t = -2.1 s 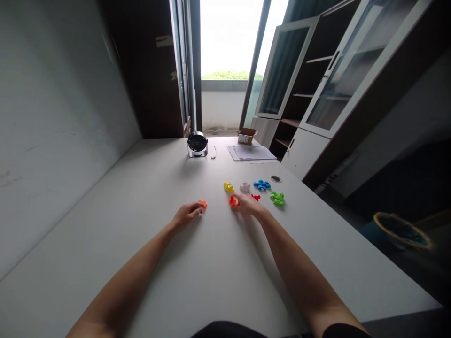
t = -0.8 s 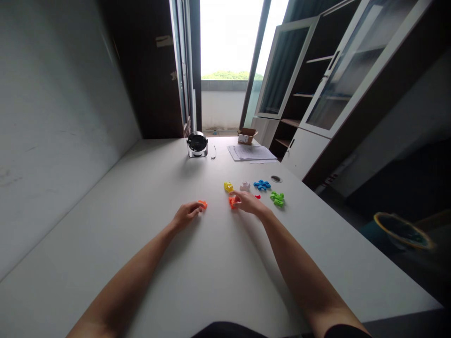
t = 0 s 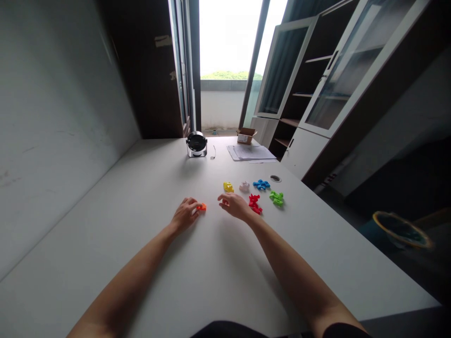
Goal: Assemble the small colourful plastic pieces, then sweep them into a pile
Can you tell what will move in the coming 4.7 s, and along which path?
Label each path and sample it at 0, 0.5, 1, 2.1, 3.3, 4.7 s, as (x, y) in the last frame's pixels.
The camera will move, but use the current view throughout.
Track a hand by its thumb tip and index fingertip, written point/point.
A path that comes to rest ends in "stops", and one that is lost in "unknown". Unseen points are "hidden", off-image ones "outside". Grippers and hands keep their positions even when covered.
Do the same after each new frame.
right hand: (221, 204)/(219, 202) (208, 213)/(207, 209) (212, 212)/(208, 210) (209, 212)/(206, 203) (206, 216)/(204, 209) (208, 210)/(209, 209)

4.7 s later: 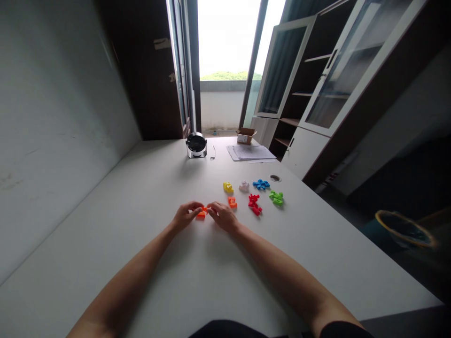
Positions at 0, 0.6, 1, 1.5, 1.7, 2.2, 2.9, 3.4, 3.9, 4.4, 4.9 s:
small orange plastic piece: (205, 208) (206, 210) (206, 210) (206, 210) (206, 210) (206, 209) (206, 209) (206, 210) (207, 209) (237, 192) (234, 199)
right hand: (208, 211)/(208, 210) (208, 213)/(206, 208) (208, 212)/(205, 206) (208, 212)/(207, 207) (208, 212)/(206, 207) (208, 212)/(207, 208) (209, 212)/(206, 208) (209, 212)/(206, 208) (209, 211)/(207, 207) (237, 194)/(237, 190) (238, 200)/(238, 197)

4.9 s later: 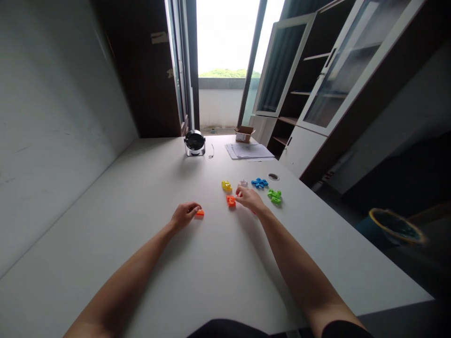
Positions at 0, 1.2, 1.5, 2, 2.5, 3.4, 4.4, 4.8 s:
right hand: (237, 199)/(237, 196) (236, 199)/(235, 198) (234, 197)/(235, 195) (231, 207)/(228, 196) (230, 207)/(225, 196) (231, 206)/(227, 200) stops

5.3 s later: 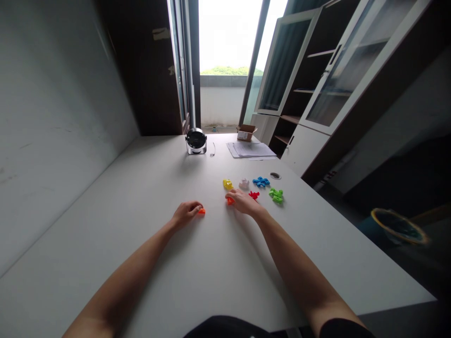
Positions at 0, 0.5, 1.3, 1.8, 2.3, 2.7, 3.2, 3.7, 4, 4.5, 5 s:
right hand: (232, 201)/(226, 201) (232, 202)/(224, 199) (206, 212)/(205, 209) (209, 211)/(206, 209) (208, 211)/(205, 206) (208, 212)/(206, 207) (206, 211)/(206, 207) (206, 210)/(208, 210) (206, 209)/(209, 211) (207, 209)/(205, 202) (211, 206)/(208, 205)

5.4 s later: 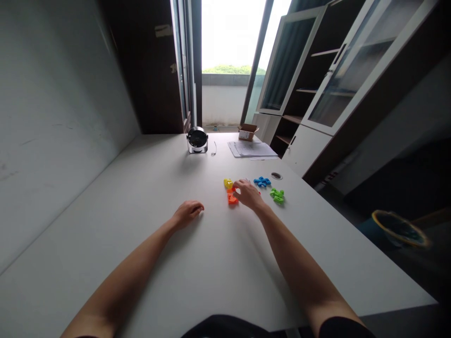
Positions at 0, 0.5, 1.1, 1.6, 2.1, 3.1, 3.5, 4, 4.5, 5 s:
left hand: (201, 210)/(204, 212) (201, 210)/(204, 212) (201, 210)/(204, 212) (201, 210)/(204, 212) (201, 210)/(204, 212) (196, 210)/(197, 200) (199, 221)/(201, 201) stops
right hand: (235, 192)/(233, 190) (241, 194)/(238, 192) (241, 195)/(238, 194) (239, 195)/(237, 194) (240, 193)/(236, 192) (203, 216)/(204, 199) (202, 220)/(203, 201) (202, 221)/(203, 201) stops

